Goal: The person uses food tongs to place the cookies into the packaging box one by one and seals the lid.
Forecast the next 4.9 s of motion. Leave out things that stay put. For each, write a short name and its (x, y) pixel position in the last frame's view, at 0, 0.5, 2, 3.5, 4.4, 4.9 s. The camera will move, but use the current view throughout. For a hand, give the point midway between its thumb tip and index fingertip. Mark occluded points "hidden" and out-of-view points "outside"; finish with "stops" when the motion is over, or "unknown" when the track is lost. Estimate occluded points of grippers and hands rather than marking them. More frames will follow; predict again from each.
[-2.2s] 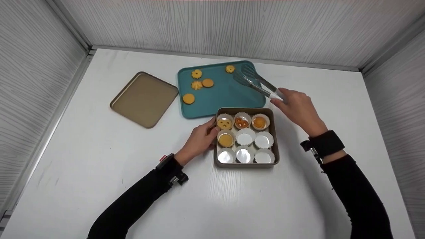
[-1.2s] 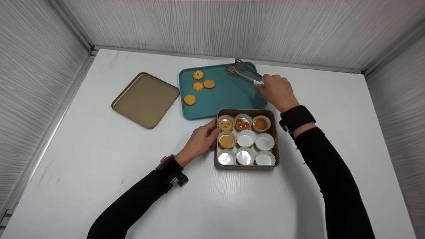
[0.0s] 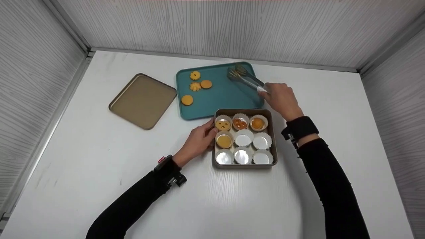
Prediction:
metal food tongs: (254, 82) (260, 89) (272, 118) (278, 140) (277, 142) (275, 132)
yellow flower-shaped cookie: (235, 72) (240, 77) (244, 104) (246, 132) (243, 138) (243, 139)
right hand: (259, 91) (265, 97) (281, 123) (291, 143) (289, 145) (286, 136)

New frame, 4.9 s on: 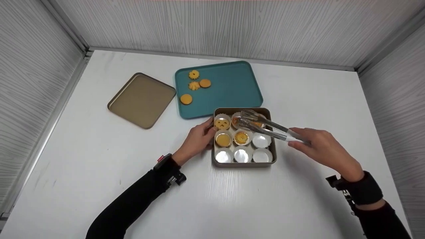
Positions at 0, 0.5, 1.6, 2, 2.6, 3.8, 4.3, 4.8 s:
metal food tongs: (274, 130) (267, 113) (235, 86) (232, 85) (229, 84) (246, 89) (259, 99) (270, 111)
round golden-brown cookie: (205, 83) (205, 83) (205, 83) (205, 83) (206, 83) (218, 82) (228, 89) (240, 99)
right hand: (285, 135) (277, 118) (243, 90) (239, 88) (236, 90) (256, 97) (270, 107) (283, 118)

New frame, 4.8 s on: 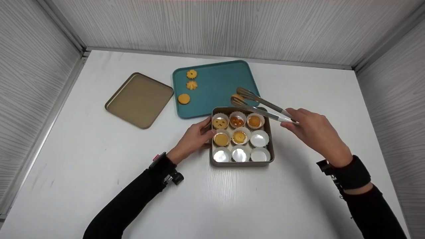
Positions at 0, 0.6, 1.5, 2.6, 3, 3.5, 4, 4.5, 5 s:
metal food tongs: (268, 110) (281, 120) (291, 137) (294, 139) (289, 132) (270, 113) (244, 95) (221, 98) (214, 98)
round golden-brown cookie: (238, 98) (249, 109) (258, 132) (257, 138) stops
right hand: (280, 117) (295, 128) (308, 143) (306, 140) (303, 137) (284, 120) (256, 100) (229, 98) (220, 100)

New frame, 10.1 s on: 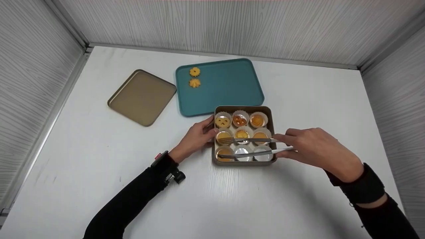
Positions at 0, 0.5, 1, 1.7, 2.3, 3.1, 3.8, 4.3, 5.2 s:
metal food tongs: (262, 147) (253, 106) (230, 91) (219, 88) (216, 87) (233, 91) (247, 94) (259, 100) (274, 128)
star-shaped swirl cookie: (195, 83) (195, 83) (195, 83) (195, 83) (196, 82) (214, 84) (223, 85) (233, 88) (246, 118)
right hand: (273, 145) (263, 111) (239, 98) (226, 95) (223, 93) (240, 99) (255, 104) (271, 111) (289, 135)

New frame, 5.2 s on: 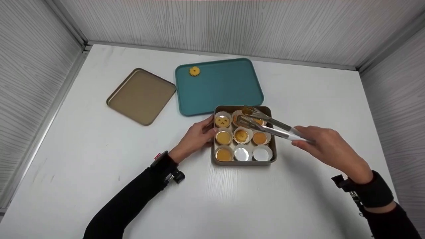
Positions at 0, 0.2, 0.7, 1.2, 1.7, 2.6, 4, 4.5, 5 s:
metal food tongs: (274, 127) (278, 136) (280, 149) (278, 151) (278, 150) (255, 98) (232, 78) (221, 76) (216, 75)
star-shaped swirl cookie: (246, 118) (248, 128) (244, 149) (243, 153) stops
right hand: (289, 135) (293, 142) (295, 151) (292, 151) (293, 150) (266, 106) (241, 86) (230, 82) (222, 82)

